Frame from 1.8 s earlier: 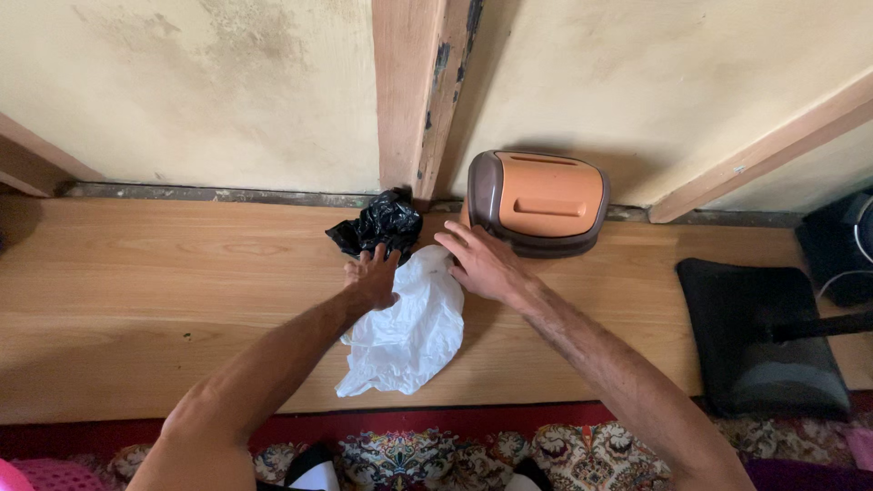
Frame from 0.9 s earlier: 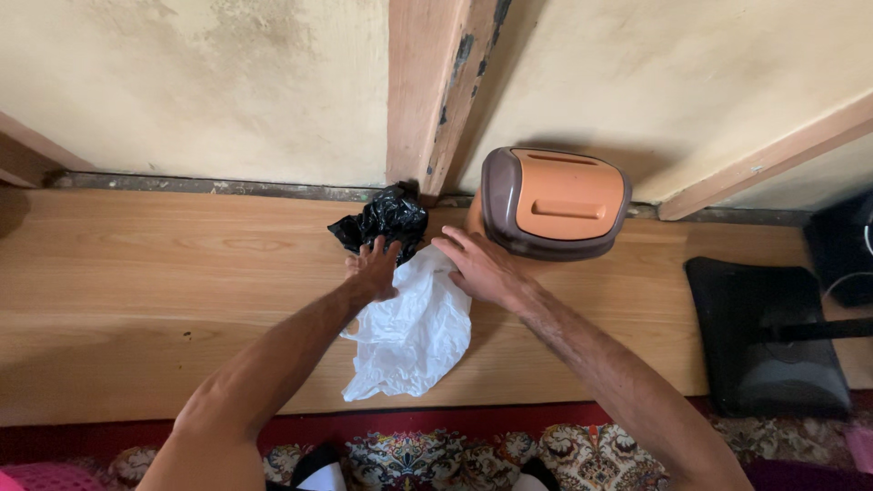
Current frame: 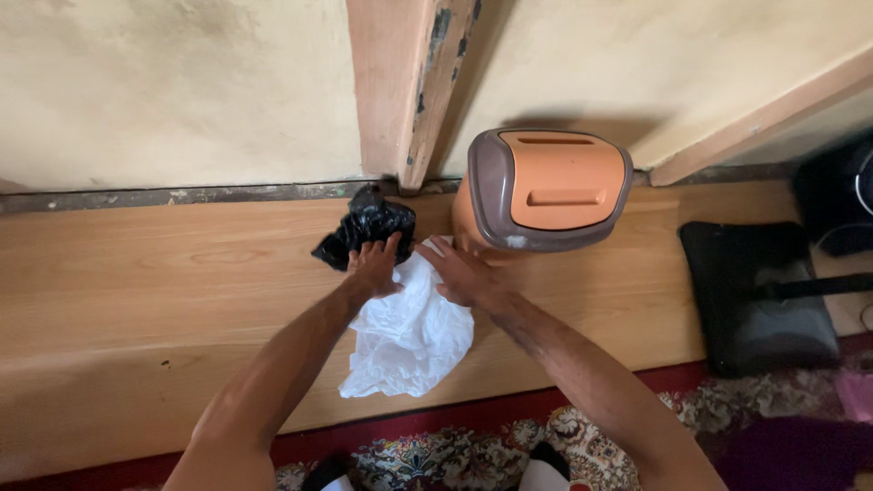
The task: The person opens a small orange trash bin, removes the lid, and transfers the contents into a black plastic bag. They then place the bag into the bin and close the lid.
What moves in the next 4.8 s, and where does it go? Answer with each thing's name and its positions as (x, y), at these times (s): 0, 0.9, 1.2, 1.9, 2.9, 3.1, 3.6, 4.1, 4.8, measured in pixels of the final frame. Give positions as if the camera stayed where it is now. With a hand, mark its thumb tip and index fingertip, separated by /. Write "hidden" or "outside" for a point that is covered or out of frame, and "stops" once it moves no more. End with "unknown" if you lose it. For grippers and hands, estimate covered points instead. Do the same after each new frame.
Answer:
black plastic bag: (366, 229) (457, 310) (487, 331) (501, 312) (605, 305) (607, 307) (638, 304) (649, 299) (590, 292)
white plastic bag: (411, 329) (513, 354) (571, 336) (602, 309) (648, 269) (655, 279) (737, 268) (737, 268) (708, 242)
left hand: (403, 292)/(396, 230) (482, 285)/(457, 234) (499, 281)/(461, 210) (512, 265)/(483, 196) (575, 279)/(558, 242) (572, 271)/(552, 242) (578, 298)/(581, 271) (583, 296)/(584, 269) (525, 307)/(511, 291)
right hand: (440, 289)/(417, 246) (558, 297)/(542, 269) (600, 282)/(612, 234) (607, 254)/(626, 214) (629, 224)/(626, 208) (619, 247)/(613, 206) (615, 269)/(604, 252) (599, 291)/(586, 239) (613, 256)/(609, 233)

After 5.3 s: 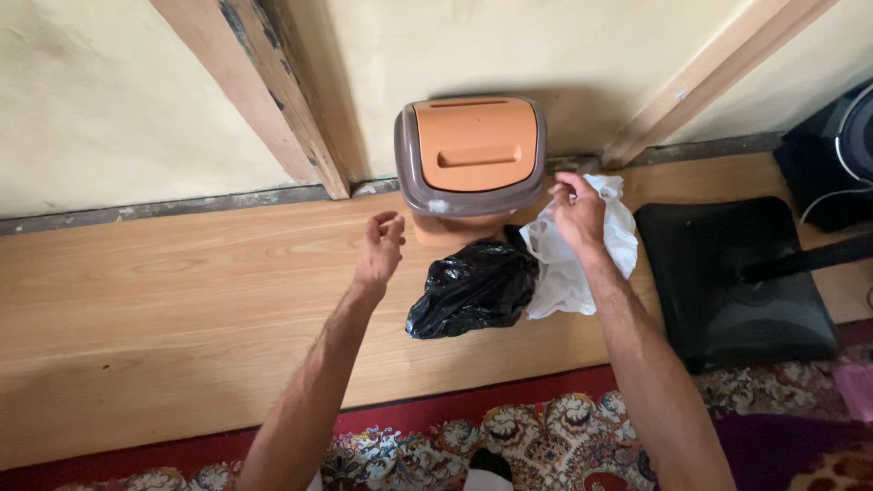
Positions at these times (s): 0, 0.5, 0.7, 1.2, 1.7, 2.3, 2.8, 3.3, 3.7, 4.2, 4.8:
small orange trash bin: (460, 229) (460, 229) (460, 229) (458, 234) (458, 233) (471, 225) (433, 236) (430, 238) (430, 238) (428, 236) (428, 243)
left hand: (400, 220)/(396, 218) (401, 150)/(377, 149) (434, 151)/(386, 129) (427, 154)/(393, 131) (427, 153)/(393, 129) (501, 218)/(485, 178) (505, 209)/(510, 181) (502, 213)/(503, 196) (499, 225)/(502, 202) (500, 229)/(499, 205) (531, 206)/(511, 187)
right hand: (557, 186)/(557, 176) (536, 146)/(537, 135) (525, 146)/(534, 132) (533, 140)/(531, 150) (534, 136)/(536, 145) (548, 139)/(542, 142) (548, 178)/(535, 193) (542, 191)/(521, 206) (541, 191)/(520, 207) (539, 192)/(518, 208) (500, 219)/(507, 209)

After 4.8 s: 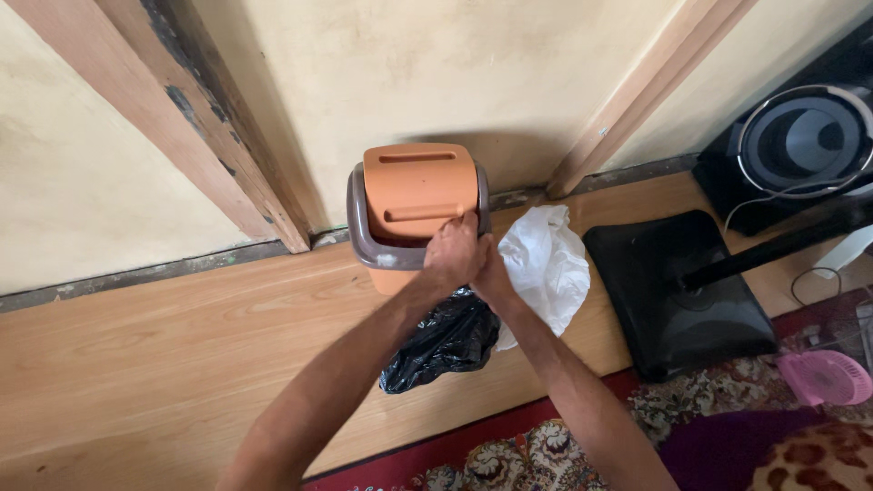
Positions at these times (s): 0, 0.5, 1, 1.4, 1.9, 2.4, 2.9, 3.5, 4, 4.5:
orange swing lid with brown rim: (419, 202) (417, 204) (417, 202) (413, 203) (410, 208) (387, 222) (395, 214) (408, 214) stops
small orange trash bin: (398, 278) (399, 280) (396, 278) (388, 276) (373, 273) (374, 292) (368, 288) (358, 282) stops
left hand: (490, 237)/(470, 221) (489, 233)/(471, 226) (487, 233)/(468, 232) (484, 250)/(465, 237) (460, 274)/(442, 259) (423, 312)/(388, 300) (431, 297)/(345, 267) (426, 293)/(345, 260) (424, 294)/(343, 258) (428, 301)/(343, 257)
right hand: (464, 251)/(470, 240) (449, 263)/(470, 240) (451, 262)/(465, 246) (475, 255)/(477, 228) (486, 190)/(487, 188) (402, 274)/(409, 264) (388, 297)/(400, 262) (397, 290)/(396, 261) stops

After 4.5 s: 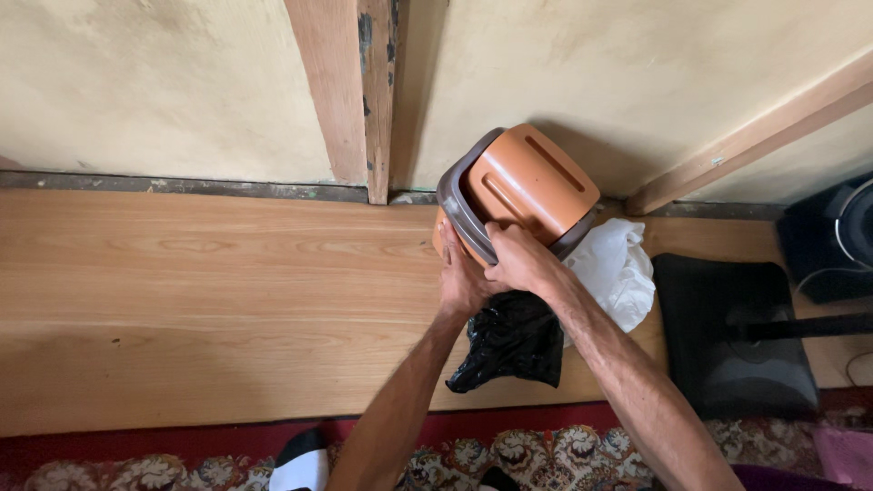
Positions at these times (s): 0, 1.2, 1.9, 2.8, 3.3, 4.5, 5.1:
black plastic bag: (510, 342) (510, 342) (510, 342) (510, 342) (510, 342) (510, 342) (565, 371)
orange swing lid with brown rim: (521, 194) (528, 184) (532, 187) (529, 197) (537, 189) (538, 181) (527, 184)
small orange trash bin: (452, 247) (463, 250) (461, 250) (464, 251) (489, 283) (498, 255) (497, 250)
left hand: (512, 283)/(441, 221) (528, 266)/(454, 224) (532, 285)/(458, 227) (514, 273)/(500, 236) (509, 274)/(445, 203) (522, 264)/(453, 209) (535, 384)/(533, 336)
right hand: (492, 269)/(495, 235) (529, 261)/(516, 226) (520, 276)/(513, 227) (489, 246)/(494, 207) (471, 238)/(492, 197) (500, 239)/(499, 194) (533, 247)/(542, 207)

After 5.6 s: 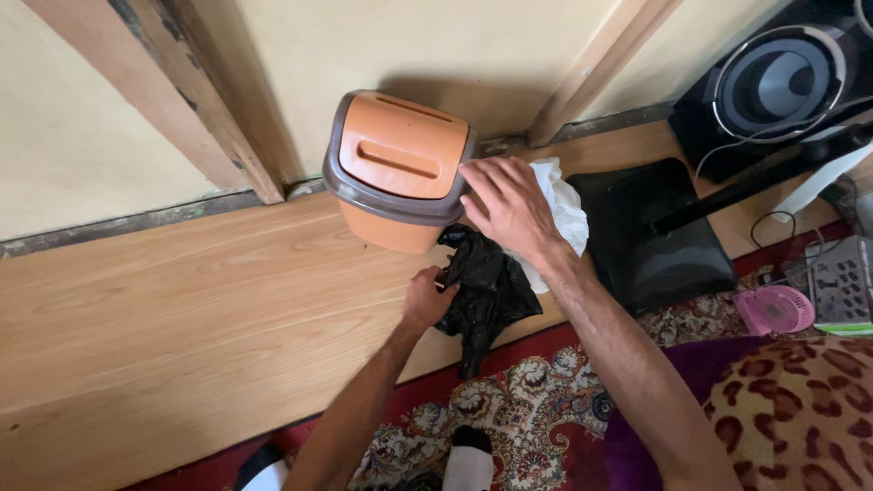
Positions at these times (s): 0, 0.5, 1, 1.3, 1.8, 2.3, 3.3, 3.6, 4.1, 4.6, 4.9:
black plastic bag: (486, 292) (526, 321) stops
orange swing lid with brown rim: (400, 154) (400, 154) (411, 155) (380, 157) (362, 163) (377, 176) (354, 176) (356, 177) (359, 181) stops
small orange trash bin: (389, 229) (389, 229) (403, 229) (433, 249) (419, 258) (409, 264) (373, 275) (369, 274) (371, 277) stops
left hand: (457, 287)/(447, 278) (500, 226)/(482, 224) (495, 165)/(484, 124) (470, 166)/(461, 153) (455, 193)/(436, 173) (464, 235)/(458, 200) (439, 220)/(431, 207) (443, 232)/(430, 211) (442, 237)/(430, 221) (441, 259)/(429, 227) (444, 238)/(436, 222)
right hand: (466, 198)/(466, 168) (503, 181)/(505, 167) (493, 173)/(485, 170) (468, 185)/(452, 199) (454, 220)/(449, 215) (460, 197)/(452, 195) (437, 218)/(407, 245) (435, 211)/(415, 223) (432, 212)/(414, 222) stops

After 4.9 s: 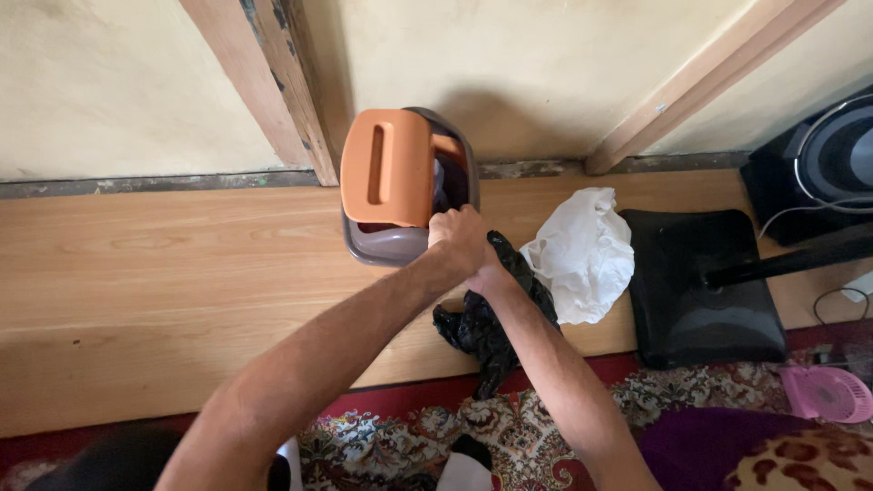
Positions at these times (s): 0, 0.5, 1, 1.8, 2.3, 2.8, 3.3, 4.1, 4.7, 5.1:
orange swing lid with brown rim: (404, 180) (408, 173) (401, 174) (327, 160) (246, 180) (254, 223) (285, 228) (296, 228) stops
small orange trash bin: (401, 270) (405, 263) (407, 259) (426, 207) (419, 200) (429, 196) (436, 190) (431, 178) stops
left hand: (471, 246)/(466, 229) (459, 263)/(460, 225) (457, 266)/(460, 234) (391, 266)/(390, 223) (333, 279)/(327, 236) (324, 295)/(319, 258) (348, 292)/(335, 246) (343, 266)/(339, 245) (417, 328)/(418, 297) (445, 318)/(436, 299)
right hand: (464, 225)/(447, 226) (466, 224)/(450, 226) (464, 224)/(444, 229) (486, 202)/(487, 206) (479, 195)/(482, 195) (493, 185)/(499, 184) (496, 189)/(500, 190) (540, 187)/(516, 203) (509, 294)/(482, 277) (491, 298)/(488, 289)

